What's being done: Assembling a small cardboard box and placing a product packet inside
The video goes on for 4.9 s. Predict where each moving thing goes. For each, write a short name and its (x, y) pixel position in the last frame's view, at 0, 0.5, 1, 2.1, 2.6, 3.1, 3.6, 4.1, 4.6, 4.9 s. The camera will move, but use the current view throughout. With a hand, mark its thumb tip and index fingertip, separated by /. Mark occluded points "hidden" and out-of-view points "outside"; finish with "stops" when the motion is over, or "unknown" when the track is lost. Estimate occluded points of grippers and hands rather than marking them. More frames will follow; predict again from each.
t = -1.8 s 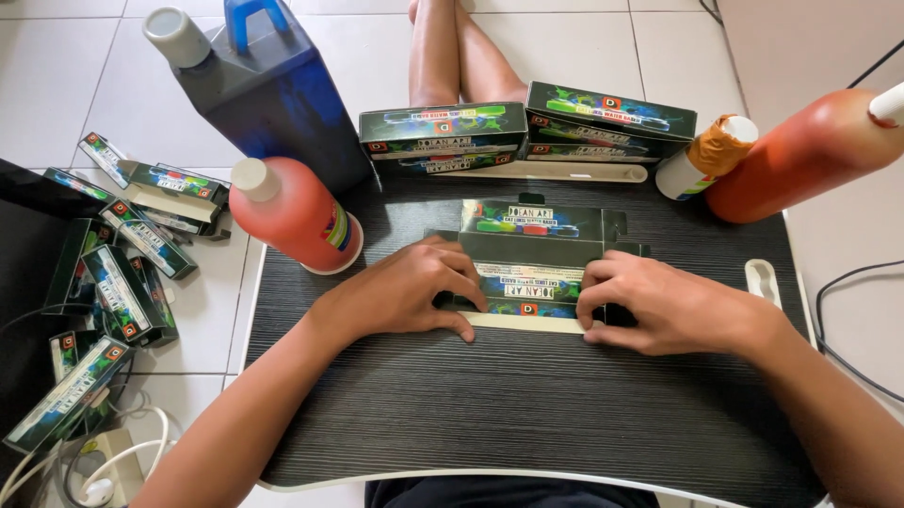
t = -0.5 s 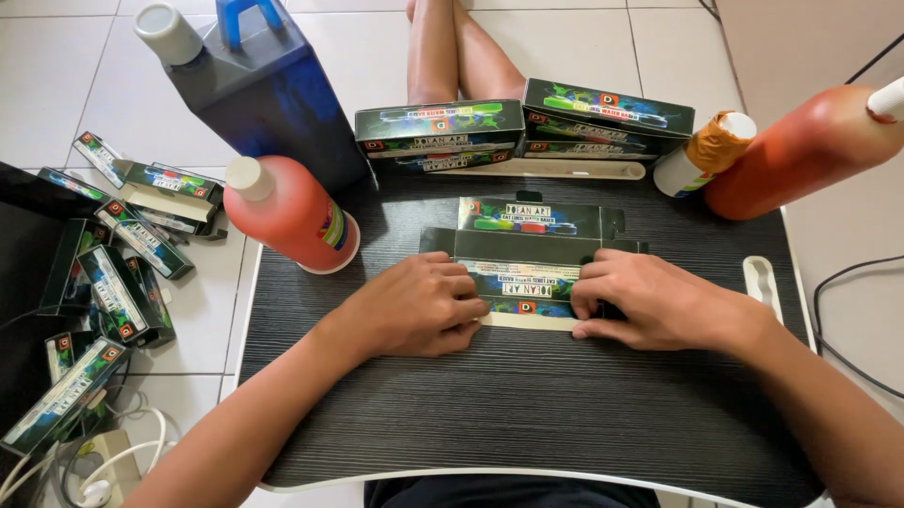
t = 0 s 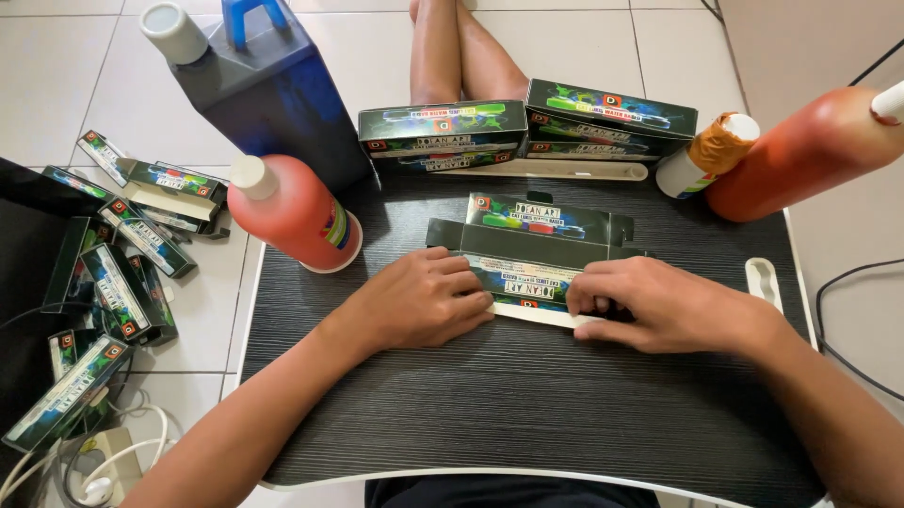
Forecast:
left hand: (487, 309)/(476, 300) (485, 304)/(483, 288) (483, 278)/(486, 265) (468, 285)/(484, 280) (460, 281)/(471, 275) (490, 301)/(491, 262) (491, 305)/(484, 274) (482, 304)/(500, 276) (482, 288)/(487, 246) (480, 309)/(493, 276)
right hand: (582, 337)/(586, 319) (591, 319)/(583, 313) (580, 295)/(579, 280) (603, 299)/(587, 297) (617, 298)/(611, 299) (584, 329)/(615, 298) (583, 326)/(588, 287) (592, 314)/(593, 298) (603, 296)/(596, 280) (600, 319)/(585, 291)

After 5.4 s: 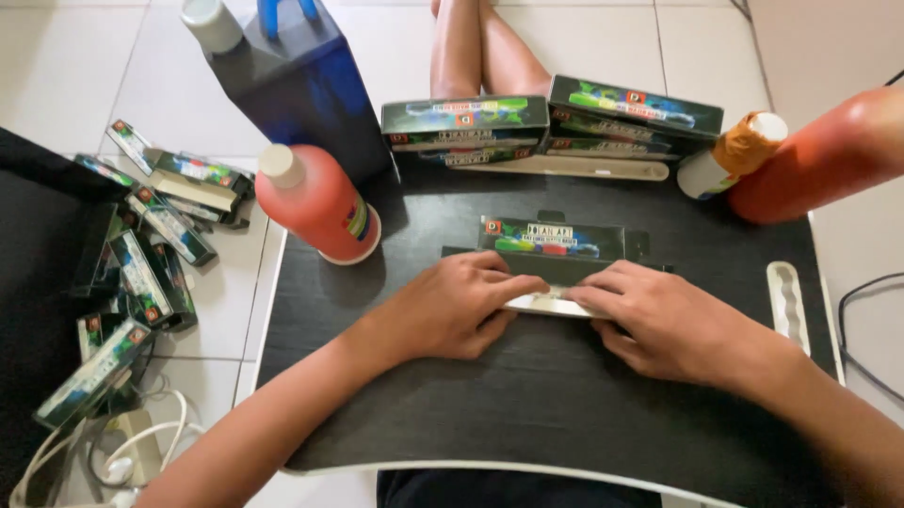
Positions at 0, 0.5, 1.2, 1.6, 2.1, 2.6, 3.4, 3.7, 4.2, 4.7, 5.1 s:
flat dark green printed cardboard box blank: (554, 270) (551, 287) (549, 292) (551, 288) (547, 289) (548, 293) (552, 295) (549, 294) (547, 291) (554, 288) (552, 301)
left hand: (500, 324)/(539, 292) (507, 297)/(525, 271) (530, 316)/(536, 297) (534, 311)/(526, 303) (534, 313)/(521, 304) (519, 320)/(510, 310) (486, 322)/(489, 298) (492, 343)/(487, 302) (509, 331)/(515, 286) (489, 284)/(529, 263) (511, 294)/(525, 271)
right hand: (608, 341)/(570, 307) (606, 314)/(570, 284) (559, 314)/(563, 308) (556, 318)/(553, 320) (547, 324)/(546, 321) (576, 313)/(583, 320) (636, 298)/(644, 303) (607, 315)/(635, 305) (594, 328)/(582, 302) (606, 287)/(580, 265) (580, 288)/(577, 282)

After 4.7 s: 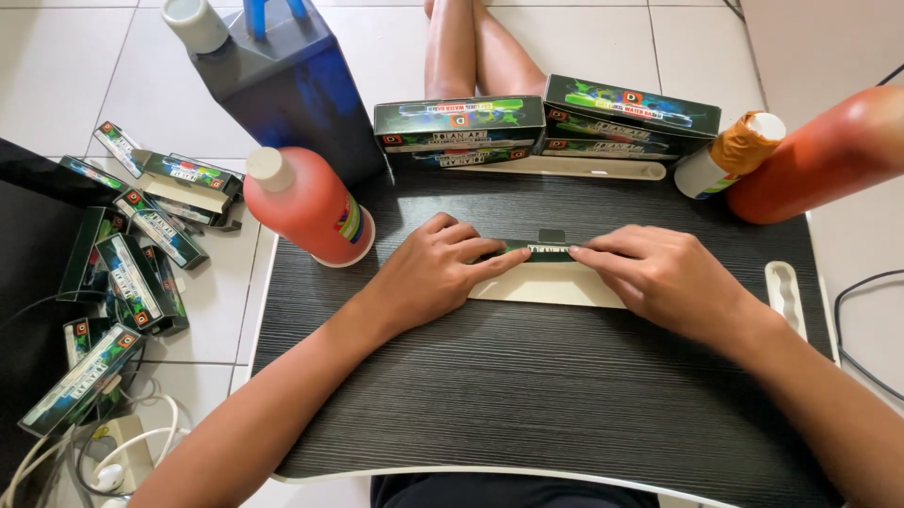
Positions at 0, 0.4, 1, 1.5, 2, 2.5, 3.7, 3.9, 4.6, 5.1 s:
flat dark green printed cardboard box blank: (551, 275) (549, 288) (549, 290) (562, 290) (560, 292) (561, 296) (548, 270) (546, 278) (541, 307) (543, 308)
left hand: (485, 271)/(526, 249) (508, 281)/(522, 258) (526, 304)/(515, 261) (513, 264)/(496, 265) (506, 267)/(485, 268) (502, 261)/(490, 258) (486, 293)/(500, 287) (486, 315)/(497, 304) (529, 357)/(530, 339) (521, 380)/(525, 348)
right hand: (604, 274)/(577, 251) (578, 275)/(575, 268) (569, 283)/(574, 284) (622, 276)/(620, 277) (623, 275)/(630, 278) (612, 279)/(605, 257) (599, 310)/(605, 303) (595, 302)/(599, 296) (535, 321)/(574, 276) (554, 291)/(580, 245)

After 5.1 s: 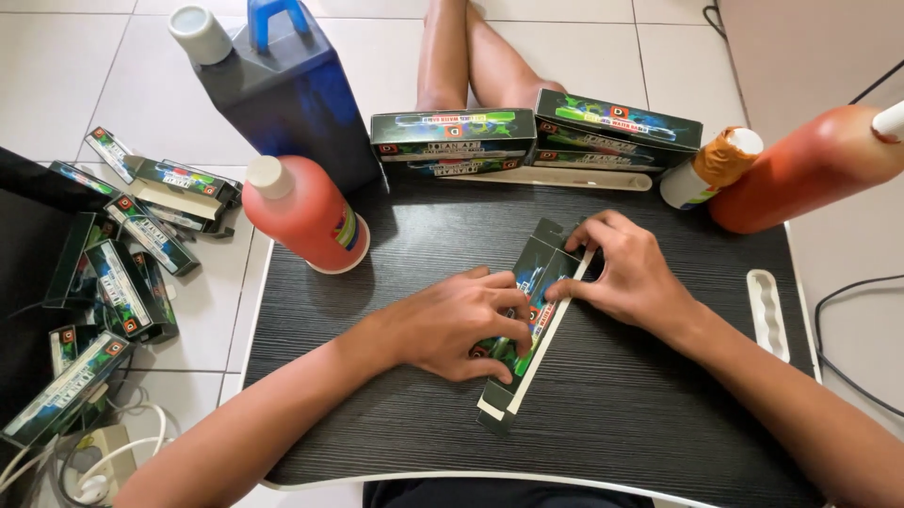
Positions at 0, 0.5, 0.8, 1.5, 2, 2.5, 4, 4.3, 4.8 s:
left hand: (513, 385)/(517, 352) (512, 393)/(543, 318) (517, 399)/(544, 316) (514, 402)/(543, 313) (514, 401)/(544, 313) (514, 400)/(542, 313) (513, 404)/(553, 299) stops
right hand: (546, 297)/(571, 252) (560, 269)/(573, 231) (559, 270)/(570, 238) (558, 270)/(560, 231) (558, 272)/(558, 247) (553, 285)/(556, 268) (554, 286)/(571, 266) (555, 289)/(575, 267) (562, 258)/(567, 254)

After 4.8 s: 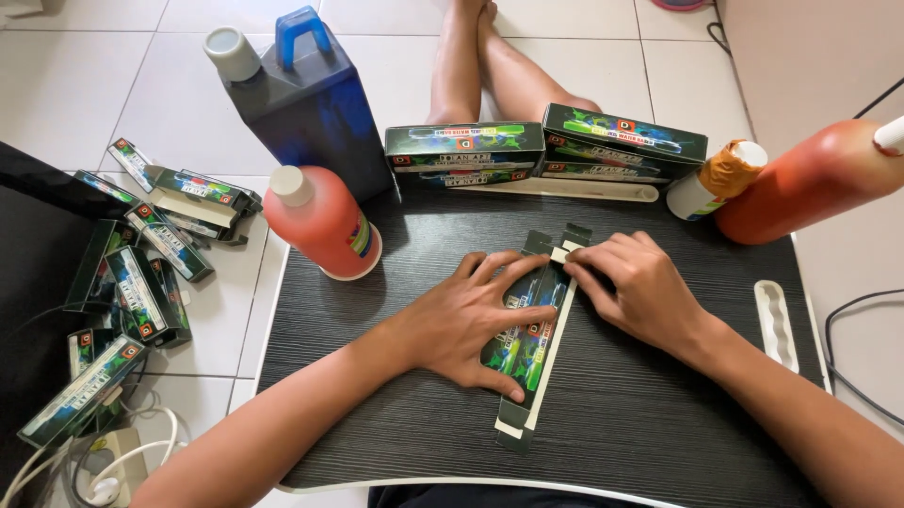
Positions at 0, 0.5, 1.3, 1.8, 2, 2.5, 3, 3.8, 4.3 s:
flat dark green printed cardboard box blank: (534, 333) (533, 331) (535, 329) (535, 323) (540, 330) (559, 347) stops
left hand: (520, 409)/(556, 313) (522, 408)/(549, 315) (523, 408)/(559, 303) (520, 358)/(517, 298) (513, 357)/(494, 328) (537, 372)/(537, 357) (548, 340)/(538, 325) (547, 344)/(544, 285) (547, 343)/(545, 268)
right hand: (568, 267)/(572, 262) (573, 261)/(574, 249) (563, 327)/(573, 325) (562, 346)/(576, 346) (568, 321)/(579, 321) (550, 320)/(556, 315) (543, 310)/(553, 236) (549, 309)/(551, 276) (545, 305)/(545, 271)

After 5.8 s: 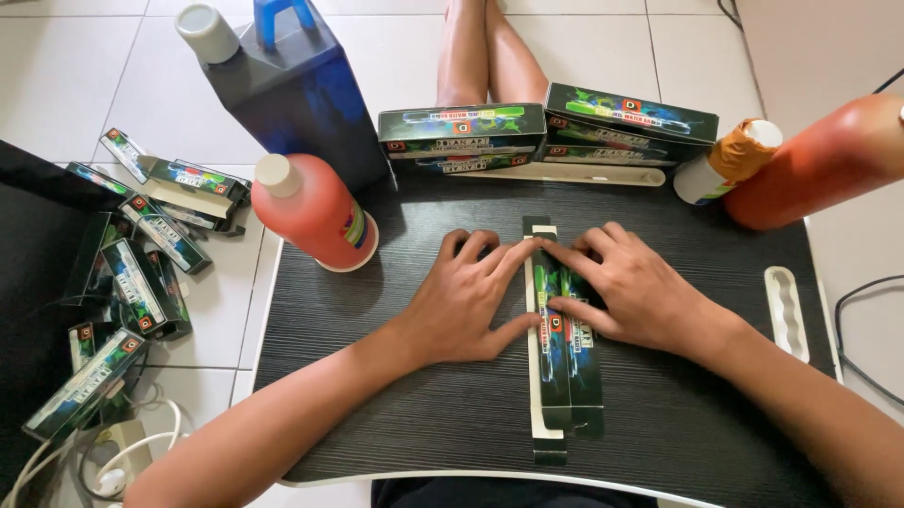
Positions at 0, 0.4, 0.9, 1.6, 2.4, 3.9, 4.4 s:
flat dark green printed cardboard box blank: (562, 336) (565, 337) (573, 333) (550, 325) (529, 311) (541, 295) (546, 303)
left hand: (543, 319)/(539, 235) (532, 308)/(540, 232) (533, 307)/(536, 229) (537, 314)/(523, 269) (528, 312)/(539, 288) (500, 358)/(513, 305) (493, 276)/(508, 253)
right hand: (551, 302)/(550, 247) (549, 311)/(539, 285) (551, 317)/(545, 284) (579, 298)/(581, 277) (569, 318)/(575, 286) (588, 325)/(575, 293) (607, 295)/(601, 270)

